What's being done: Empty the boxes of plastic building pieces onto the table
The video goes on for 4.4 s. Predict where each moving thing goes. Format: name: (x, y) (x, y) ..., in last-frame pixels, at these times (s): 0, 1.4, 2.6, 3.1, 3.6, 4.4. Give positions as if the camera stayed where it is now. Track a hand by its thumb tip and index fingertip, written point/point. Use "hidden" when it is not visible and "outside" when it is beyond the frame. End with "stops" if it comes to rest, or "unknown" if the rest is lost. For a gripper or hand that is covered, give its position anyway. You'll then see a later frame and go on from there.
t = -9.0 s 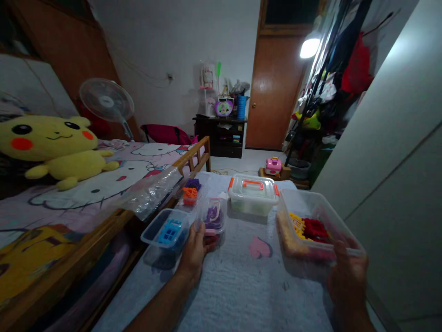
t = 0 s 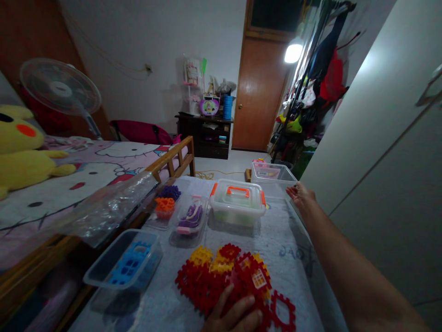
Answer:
clear box with orange latches: (237, 207) (254, 227) (250, 228) (249, 227) (247, 229) (245, 224)
clear lid with orange handle: (238, 195) (254, 214) (251, 216) (251, 215) (265, 204) hidden
left hand: outside/(264, 330) (231, 219)/(224, 207) (227, 221)/(227, 220) (228, 223)/(227, 220) (226, 218)/(226, 220) (220, 240)/(218, 227)
right hand: (295, 183)/(294, 184) (282, 217)/(279, 227) (273, 218)/(277, 220) (277, 215)/(275, 210) (288, 210)/(288, 203) unknown

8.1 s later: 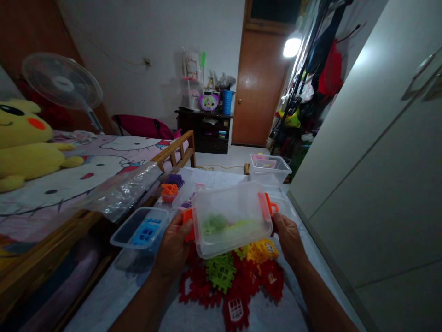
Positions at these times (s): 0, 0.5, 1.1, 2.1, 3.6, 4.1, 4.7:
clear box with orange latches: (231, 219) (225, 211) (225, 209) (224, 211) (229, 218) stops
clear lid with orange handle: (272, 205) (272, 205) (272, 205) (271, 203) (234, 203) (230, 209) (228, 208)
left hand: (196, 220)/(197, 209) (195, 215)/(193, 205) (194, 216)/(194, 204) (185, 213)/(188, 202) (192, 213)/(192, 208) (193, 216)/(197, 208) (204, 221)/(189, 202)
right hand: (275, 213)/(269, 223) (279, 218)/(290, 211) (287, 219)/(288, 219) (281, 209)/(284, 207) (263, 202)/(266, 193) (259, 208)/(260, 202) (257, 207)/(267, 198)

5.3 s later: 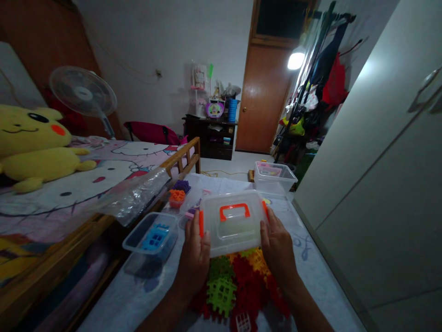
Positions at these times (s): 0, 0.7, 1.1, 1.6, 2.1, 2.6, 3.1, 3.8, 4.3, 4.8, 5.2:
clear box with orange latches: (233, 227) (248, 211) (242, 177) stops
clear lid with orange handle: (233, 217) (247, 202) (242, 169) stops
small clear box with pink latches: (193, 209) (193, 209) (193, 209) (193, 209) (193, 209) (195, 204) (198, 203) (225, 233) (227, 236) (228, 235) (224, 216)
small clear lid with pink handle: (197, 201) (197, 201) (197, 201) (197, 201) (197, 201) (197, 202) (203, 200) (226, 229) (228, 234) (230, 233) (229, 224)
purple building pieces: (198, 206) (198, 206) (198, 206) (198, 206) (198, 206) (198, 207) (205, 204) (227, 228) (229, 233) (231, 231) (222, 212)
left hand: (208, 232)/(200, 211) (200, 222)/(197, 210) (207, 227)/(203, 218) (207, 230)/(206, 221) (204, 232)/(206, 223) (202, 230)/(202, 226) (201, 227)/(194, 220) (208, 228)/(209, 230) (205, 228)/(209, 239) (214, 232)/(214, 238) (217, 236)/(215, 237)
right hand: (264, 221)/(263, 206) (272, 204)/(270, 205) (252, 180)/(255, 183) (246, 176)/(244, 177) (245, 176)/(243, 177) (206, 191)/(207, 188) (218, 192)/(218, 196) (249, 223)/(245, 221) (254, 222)/(247, 224) (254, 219)/(252, 215) (247, 222)/(249, 219)

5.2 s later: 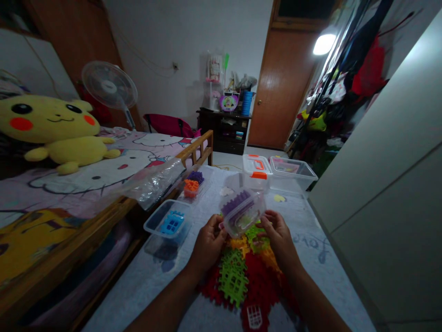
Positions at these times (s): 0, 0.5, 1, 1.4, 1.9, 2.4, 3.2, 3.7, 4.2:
small clear box with pink latches: (242, 208) (245, 212) (238, 209) (236, 205) (245, 213) (248, 216) (246, 225) (244, 225) (241, 224)
small clear lid with pink handle: (245, 217) (249, 222) (282, 213) (288, 219) (252, 226) (252, 224) (248, 228) (244, 222) (241, 221)
purple building pieces: (237, 205) (242, 213) (242, 218) (252, 258) stops
left hand: (231, 227)/(229, 228) (227, 229)/(226, 233) (223, 227)/(224, 231) (220, 227)/(221, 227) (232, 231)/(230, 229) (232, 234)/(230, 232) (228, 234)/(226, 219) (226, 224)/(222, 207) (226, 223)/(224, 207)
right hand: (262, 217)/(263, 214) (254, 222)/(258, 217) (279, 217)/(278, 211) (287, 215)/(282, 208) (259, 221)/(263, 213) (260, 223)/(263, 219) (266, 228)/(264, 207) (260, 224)/(261, 204) (258, 226)/(258, 205)

